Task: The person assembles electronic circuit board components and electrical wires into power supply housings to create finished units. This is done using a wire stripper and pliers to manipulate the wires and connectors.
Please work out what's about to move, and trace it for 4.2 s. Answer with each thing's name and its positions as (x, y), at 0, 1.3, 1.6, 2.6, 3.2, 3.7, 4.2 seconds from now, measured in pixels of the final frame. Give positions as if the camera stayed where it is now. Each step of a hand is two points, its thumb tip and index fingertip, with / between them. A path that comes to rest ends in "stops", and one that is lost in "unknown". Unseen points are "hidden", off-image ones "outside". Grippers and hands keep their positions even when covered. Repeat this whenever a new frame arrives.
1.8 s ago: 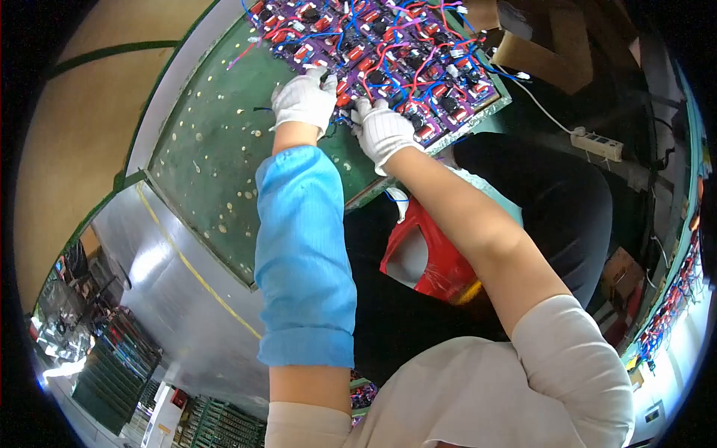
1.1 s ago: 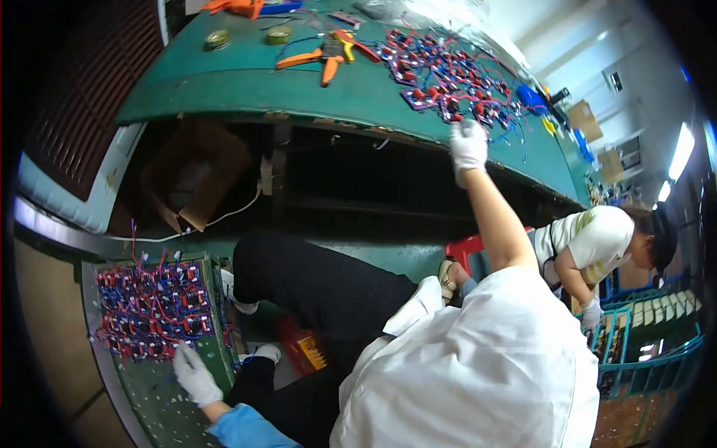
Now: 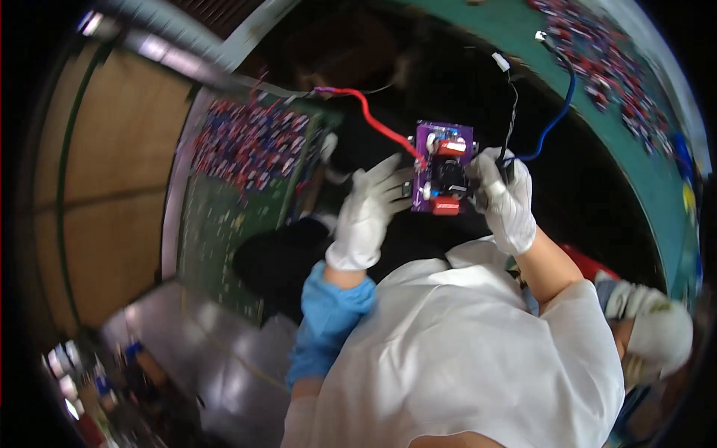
purple circuit board with wires: (443, 168) (349, 204) (355, 208) (352, 207) stops
small blade with tape-wrapped handle: (502, 174) (387, 250) (384, 259) stops
left hand: (356, 176)/(396, 163) (308, 252)/(293, 190) (307, 263)/(289, 201) (312, 272)/(285, 206) (308, 262)/(285, 206) (308, 237)/(292, 203) (322, 228)/(293, 199)
right hand: (482, 157)/(476, 173) (368, 171)/(346, 181) (371, 188)/(336, 192) (359, 188)/(332, 187) (357, 195)/(332, 184) (362, 184)/(331, 184) (358, 184)/(332, 191)

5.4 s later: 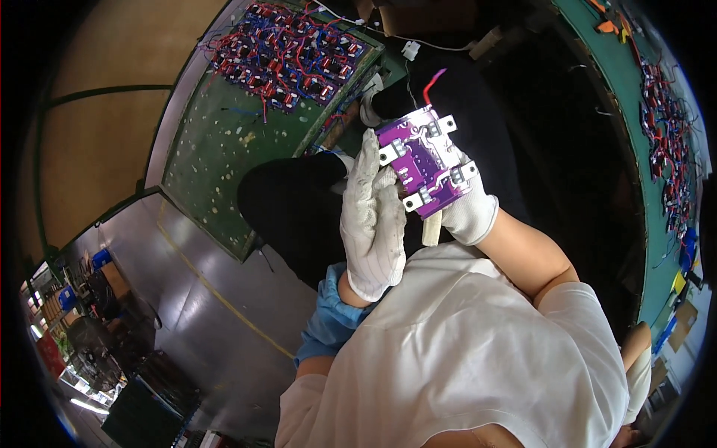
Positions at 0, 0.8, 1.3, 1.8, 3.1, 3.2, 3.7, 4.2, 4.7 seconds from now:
purple circuit board with wires: (423, 162) (360, 148) (299, 130) (312, 125) (309, 113) stops
purple circuit board with wires: hidden hidden hidden hidden (669, 219) (669, 219) (657, 200) (631, 184) (438, 266)
small blade with tape-wrapped handle: (431, 228) (384, 208) (341, 155) (321, 131) hidden hidden (657, 204) (630, 216) (596, 223)
left hand: (398, 190)/(373, 136) (312, 168)/(295, 132) (286, 122)/(285, 128) (285, 115)/(279, 108) (343, 141)/(340, 145) (336, 146)/(335, 150) (334, 153)/(333, 158) (404, 153)/(406, 133) (304, 223)/(406, 138)
right hand: (435, 146)/(403, 137) (377, 133)/(357, 126) (300, 130)/(311, 110) (315, 134)/(323, 113) (595, 162)/(594, 155) (635, 178)/(634, 173) (652, 200)/(656, 205) (623, 199)/(633, 195) (475, 253)/(493, 187)

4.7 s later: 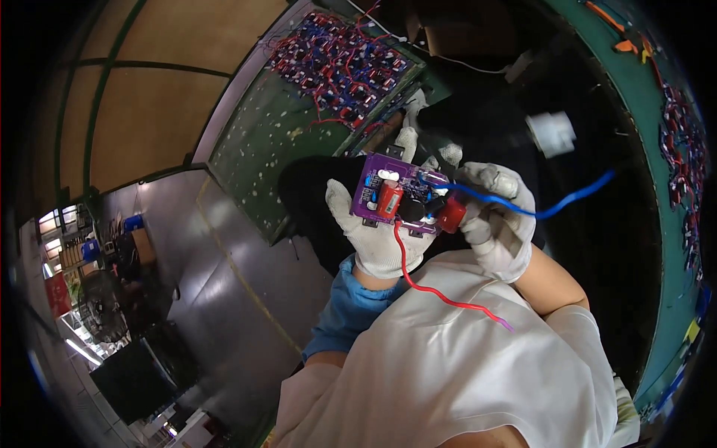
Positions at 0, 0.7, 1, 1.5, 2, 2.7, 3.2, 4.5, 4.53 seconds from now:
purple circuit board with wires: (403, 196) (415, 178) (429, 171) (467, 165) (466, 165) (464, 160) (460, 155) (465, 160) (466, 161)
small blade with tape-wrapped handle: (599, 231) (472, 224) (471, 232) (470, 244) (465, 245) stops
left hand: (322, 180)/(411, 126) (349, 163)/(418, 133) (364, 171)/(409, 135) (421, 181)/(433, 167) (420, 179)/(423, 153) (428, 179)/(413, 135) stops
right hand: (463, 228)/(484, 173) (436, 238)/(464, 154) (455, 188)/(479, 124) (479, 155)/(442, 169) (476, 158)/(441, 169) (472, 158)/(438, 163) (474, 153)/(440, 162) (476, 162)/(445, 171) (477, 163)/(445, 170)

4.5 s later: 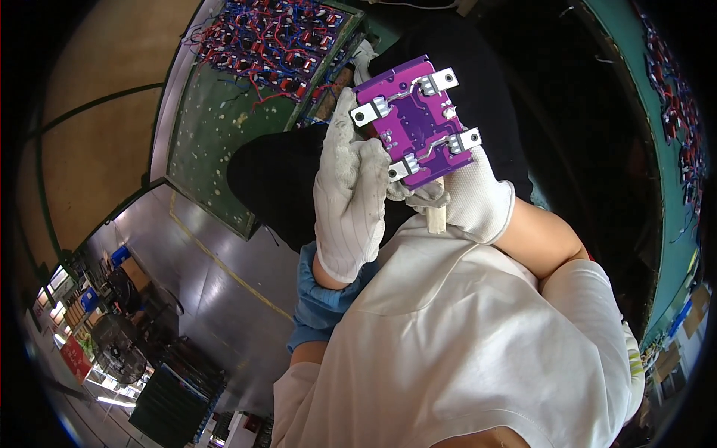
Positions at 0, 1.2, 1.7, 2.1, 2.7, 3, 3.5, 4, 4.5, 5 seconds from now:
purple circuit board with wires: (414, 123) (430, 112) (329, 204) (169, 148) (192, 82) (193, 76) (192, 71) (197, 69) (203, 67) (203, 67)
small blade with tape-wrapped handle: (437, 217) (443, 206) (362, 143) (254, 69) hidden hidden hidden hidden hidden hidden
left hand: (373, 151)/(345, 98) (356, 152)/(357, 97) (364, 197)/(369, 161) (204, 158)/(228, 127) (210, 81)/(200, 96) (211, 72)/(201, 89) (211, 67)/(200, 83) (222, 122)/(218, 120) (232, 185)/(238, 189) (197, 160)/(201, 146)
right hand: (438, 113)/(398, 130) (433, 105)/(384, 116) (356, 184)/(350, 140) (247, 90)/(255, 66) (286, 37)/(299, 40) (281, 49)/(301, 50) (288, 55)/(305, 56) (280, 52)/(284, 47) (603, 61)/(598, 55) (670, 130)/(671, 136)

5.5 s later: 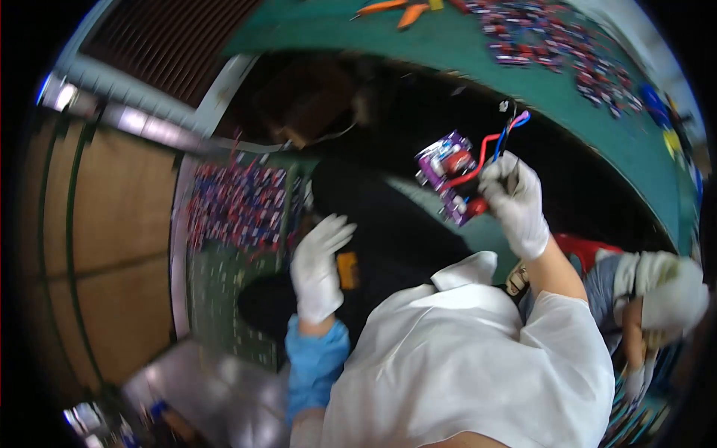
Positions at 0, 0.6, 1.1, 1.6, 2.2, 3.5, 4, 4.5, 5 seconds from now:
purple circuit board with wires: (453, 177) (285, 299) (298, 286) (304, 280) (320, 266) (340, 256) (338, 252) stops
small blade with tape-wrapped handle: hidden (381, 285) (406, 230) (393, 237) (359, 208) hidden hidden (373, 286) (341, 211)
left hand: (316, 244)/(327, 219) (264, 272)/(308, 231) (267, 266)/(306, 227) (274, 263)/(307, 226) (285, 271)/(308, 233) (328, 279)/(325, 245) (324, 272)/(320, 240) (317, 271)/(310, 237) (324, 273)/(314, 235)
right hand: (486, 188)/(483, 180) (364, 287)/(331, 276) (373, 240)/(355, 202) (369, 243)/(348, 206) (353, 212)/(337, 224) (358, 218)/(328, 242) (354, 228)/(329, 241) (345, 235)/(322, 241) (348, 227)/(323, 239)

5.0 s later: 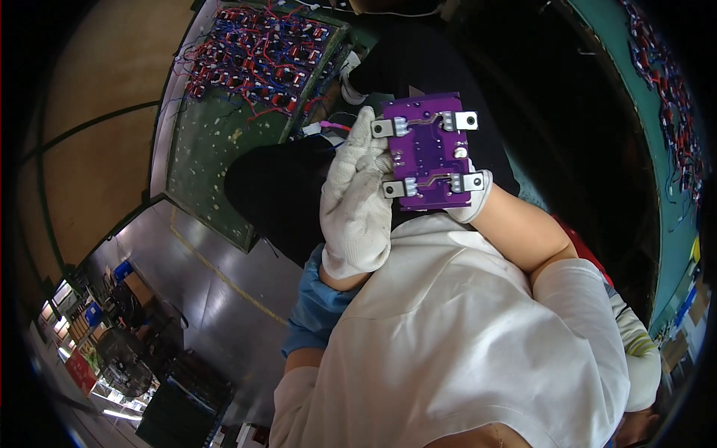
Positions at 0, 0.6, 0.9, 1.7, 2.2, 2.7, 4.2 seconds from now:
purple circuit board with wires: (428, 152) (434, 158) (437, 154) (420, 145) (348, 122) (248, 123) (216, 111)
small blade with tape-wrapped handle: (417, 94) (414, 99) (411, 98) hidden hidden hidden (220, 147)
left hand: (375, 171)/(373, 111) (384, 175)/(376, 120) (387, 180)/(383, 117) (368, 172)/(364, 122) (359, 171)/(301, 136) (271, 141)/(226, 132) (227, 106)/(205, 117)
right hand: (415, 118)/(378, 121) (433, 117)/(384, 131) (429, 126)/(387, 126) (396, 178)/(377, 148) (380, 79)/(372, 62) (257, 106)/(239, 97) (228, 145)/(215, 137)

